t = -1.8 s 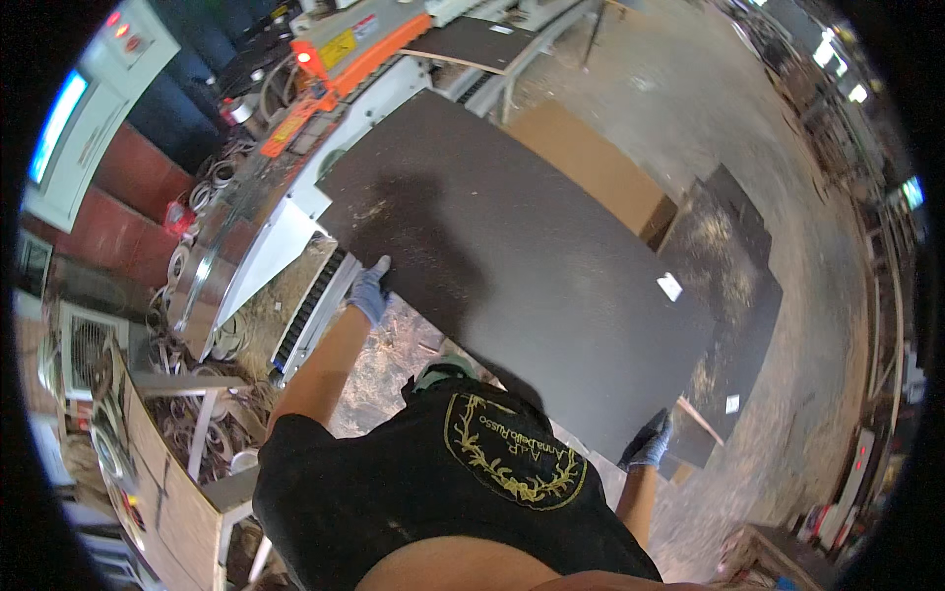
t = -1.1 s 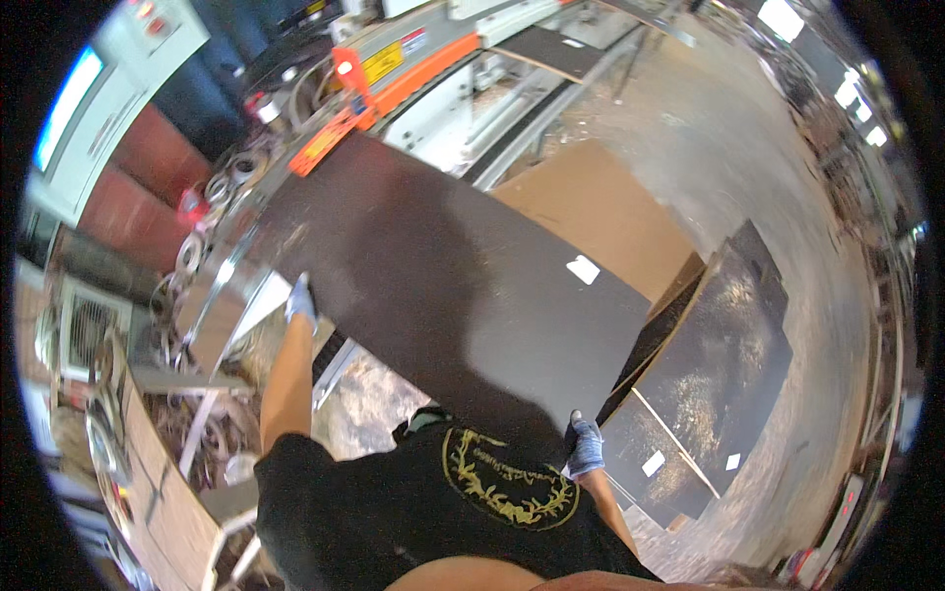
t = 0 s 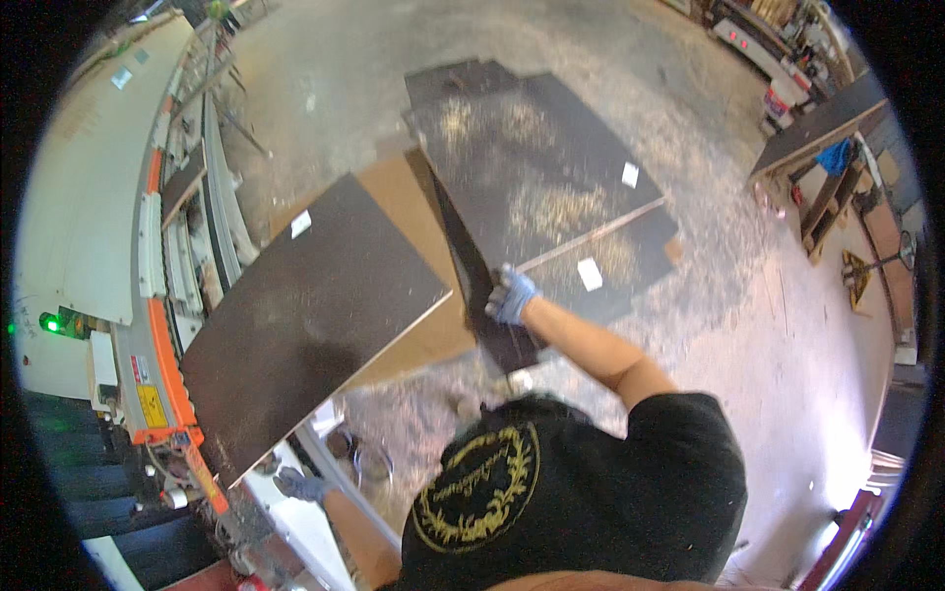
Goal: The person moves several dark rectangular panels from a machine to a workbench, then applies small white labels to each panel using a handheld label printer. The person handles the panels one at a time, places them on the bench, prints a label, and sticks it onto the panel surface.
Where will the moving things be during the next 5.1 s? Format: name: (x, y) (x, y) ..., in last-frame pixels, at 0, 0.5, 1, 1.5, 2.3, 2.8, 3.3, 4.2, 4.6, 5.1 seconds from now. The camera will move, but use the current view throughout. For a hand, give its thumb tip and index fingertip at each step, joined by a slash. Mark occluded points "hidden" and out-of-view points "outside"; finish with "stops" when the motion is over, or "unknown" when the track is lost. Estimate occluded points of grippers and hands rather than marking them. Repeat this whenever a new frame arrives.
squarish dark panel with sawdust: (534, 165) (540, 171) (562, 286) (544, 290) (447, 318) (435, 308) (430, 264) (410, 68) stops
long dark panel: hidden hidden (699, 261) (699, 261) (699, 261) (699, 261) (699, 261) (694, 337) (662, 431) (506, 434)
left hand: (282, 474)/(271, 472) (352, 392)/(345, 387) (453, 338)/(464, 339) (453, 370)/(448, 364) (365, 408)/(363, 402) (352, 384)/(366, 367) (371, 316)/(382, 310) (572, 392)/(569, 379) (606, 377)/(609, 370) (400, 438)/(395, 431)
right hand: (505, 264)/(507, 282) (508, 276)/(513, 282) (675, 366)/(668, 368) (687, 329)/(674, 330) (564, 351)/(560, 350) (529, 368)/(527, 372) (519, 315)/(527, 319) (665, 418)/(655, 417) (704, 514)/(695, 505) (671, 393)/(657, 390)

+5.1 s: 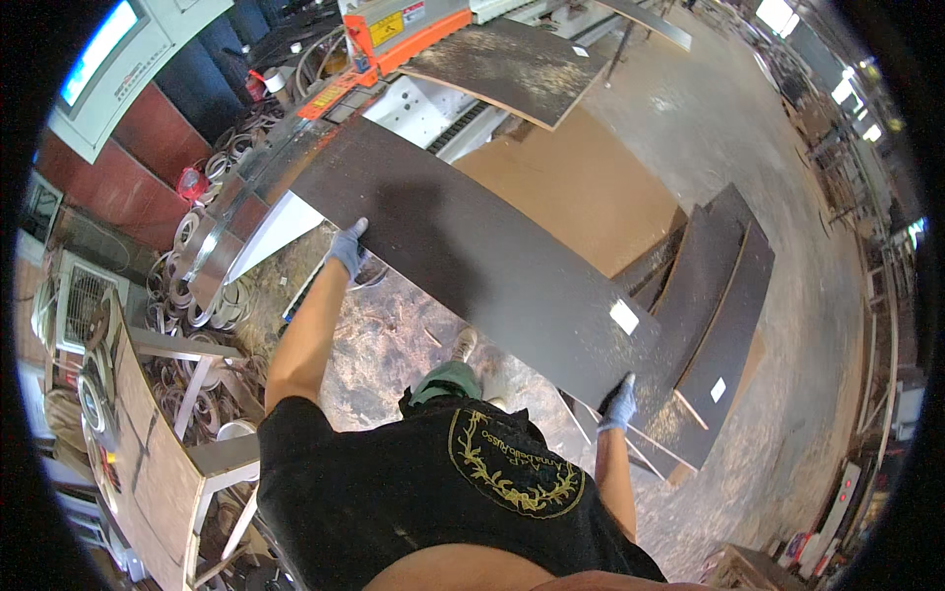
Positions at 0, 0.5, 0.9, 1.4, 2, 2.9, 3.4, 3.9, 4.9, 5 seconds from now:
long dark panel: (465, 259) (455, 199) (458, 189) (512, 160) (593, 31) stops
narrow dark panel: (734, 325) (734, 325) (734, 325) (734, 325) (722, 328) (590, 410) (462, 262) (415, 184) (524, 113) (524, 113)
left hand: (363, 218)/(363, 216) (350, 166)/(349, 175) (357, 160)/(355, 174) (376, 114)/(387, 123) (455, 203)/(456, 186) (569, 422)/(561, 426) (386, 190)/(383, 186) (339, 159)/(339, 163) (370, 143)/(374, 143) (404, 167)/(405, 160)
right hand: (634, 372)/(619, 369) (594, 285)/(591, 297) (613, 268)/(610, 280) (638, 232)/(637, 244) (726, 388)/(730, 413) (574, 502)/(561, 510) (572, 291)/(577, 304) (489, 171)/(503, 188) (571, 302)/(591, 298) (586, 423)/(596, 439)

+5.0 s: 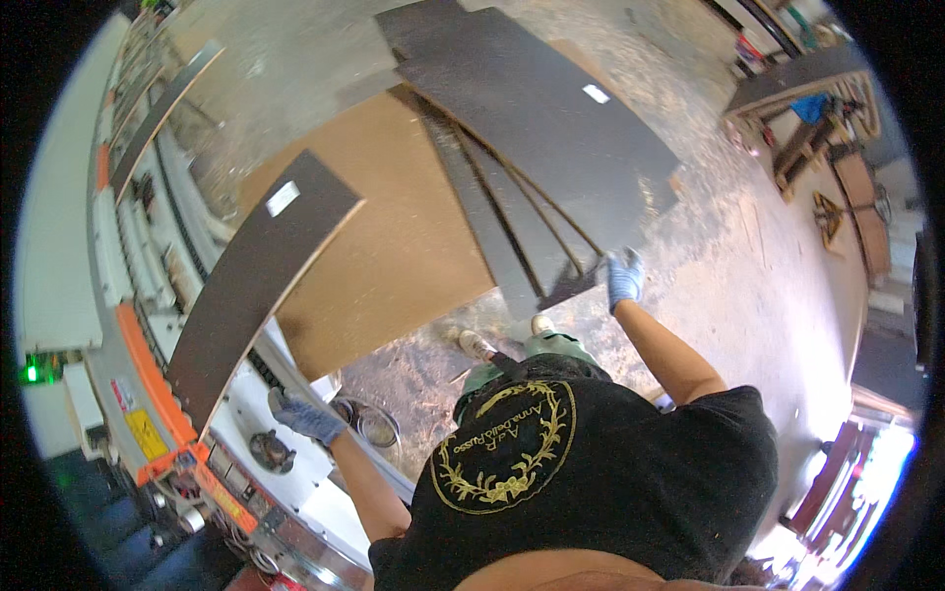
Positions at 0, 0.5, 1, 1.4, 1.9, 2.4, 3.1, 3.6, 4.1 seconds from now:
wide dark panel: (539, 126) (562, 145) (528, 158) (556, 253) (502, 362) (413, 496) (373, 482) (323, 419) (257, 162)
large long dark panel: hidden hidden hidden (557, 155) (557, 155) (557, 155) (557, 155) (557, 155) (554, 207)
left hand: (284, 398)/(273, 393) (449, 295)/(441, 288) (496, 257)/(483, 262) (561, 367)/(550, 373) (481, 447)/(473, 433) (445, 557)/(437, 562) (353, 542)/(350, 531) (307, 529)/(310, 523) (402, 441)/(377, 441)
right hand: (607, 254)/(624, 248) (603, 241)/(629, 232) (564, 296)/(566, 289) (623, 340)/(612, 344) (665, 329)/(645, 324) (510, 376)/(500, 386) (456, 388)/(459, 391) (502, 355)/(499, 346) (632, 274)/(633, 276)

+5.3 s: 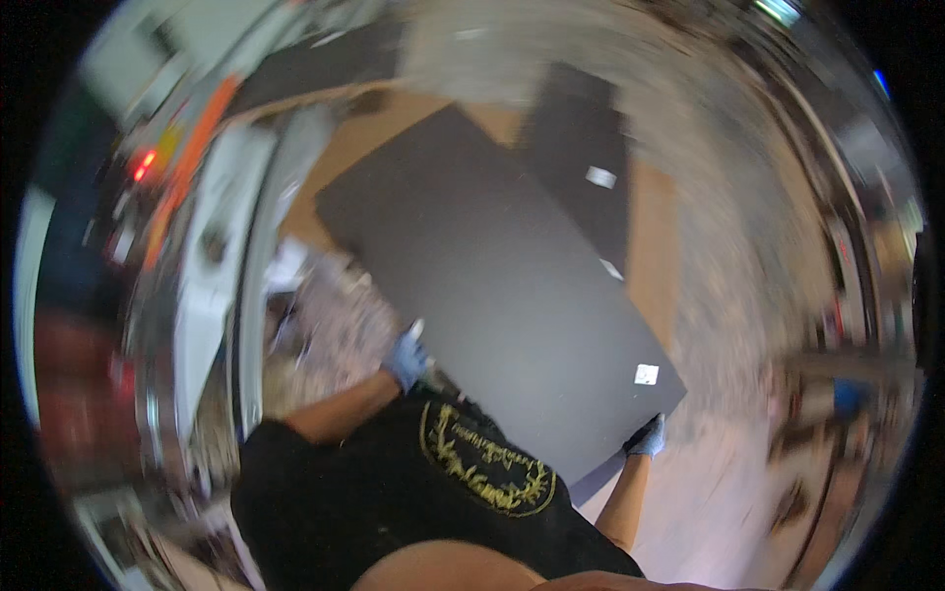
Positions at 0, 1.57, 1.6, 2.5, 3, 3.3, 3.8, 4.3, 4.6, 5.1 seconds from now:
large long dark panel: (495, 288) (360, 247) (357, 246) (361, 200) stops
left hand: (419, 322)/(424, 337) (227, 293)/(242, 288) (229, 282)/(244, 278) (456, 339)/(446, 316) (430, 382)/(411, 362) (413, 426)/(395, 411) (320, 489)/(306, 476) unknown
right hand: (663, 412)/(652, 402) (565, 212)/(553, 218) (563, 203)/(551, 209) (595, 399)/(599, 396) (603, 391)/(603, 389) (601, 394)/(597, 394) (446, 416)/(451, 402) (291, 483)/(284, 476) stops

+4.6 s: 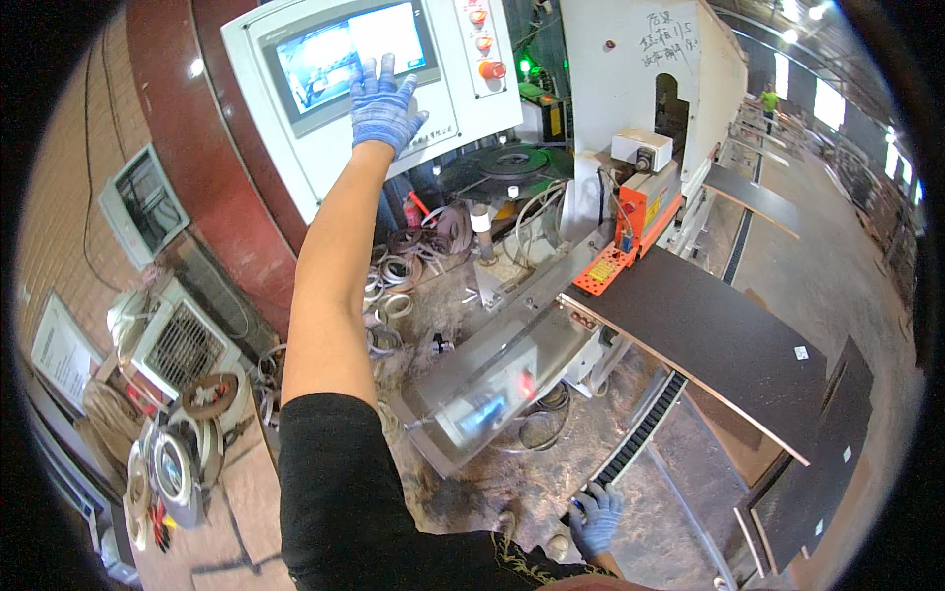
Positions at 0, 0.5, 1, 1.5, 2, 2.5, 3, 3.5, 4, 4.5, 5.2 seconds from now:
left hand: (422, 112)/(412, 76) (422, 94)/(411, 58) (399, 76)/(390, 41) (429, 66)/(386, 33) (418, 69)/(369, 46) (443, 54)/(397, 28) (386, 63)/(339, 42) (568, 401)/(587, 341) (645, 540)/(667, 502) outside outside/(768, 589)
right hand: (574, 509)/(581, 499) (577, 502)/(583, 499) (576, 501)/(583, 497) (579, 502)/(586, 498) (578, 502)/(585, 498) (580, 503)/(586, 500) (576, 501)/(582, 497) (583, 512)/(591, 505) outside outside outside

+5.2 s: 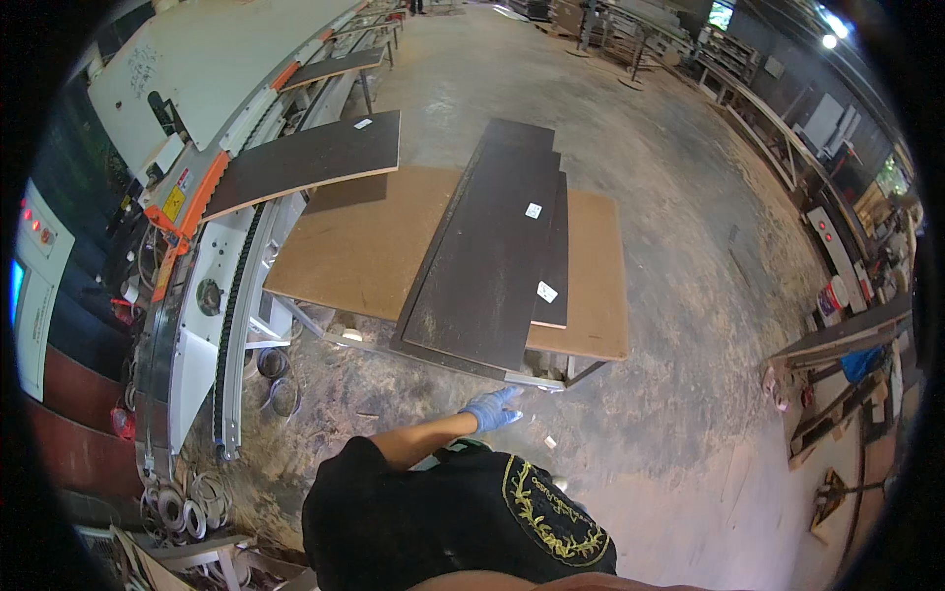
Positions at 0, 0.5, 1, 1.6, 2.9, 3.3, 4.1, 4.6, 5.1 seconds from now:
left hand: (520, 415)/(518, 390) (612, 416)/(606, 395) (630, 380)/(617, 363) (667, 333)/(654, 324) (701, 168)/(693, 166) (669, 207)/(667, 212) (683, 135)/(677, 137) (682, 138)/(681, 141) (684, 111)/(682, 112)
right hand: (568, 505)/(570, 504) (643, 491)/(643, 493) (679, 420)/(678, 422) (711, 357)/(711, 359) (781, 104)/(783, 92) (766, 86)/(769, 76) (741, 124)/(742, 121) (725, 109)/(724, 108) (740, 132)/(741, 136)

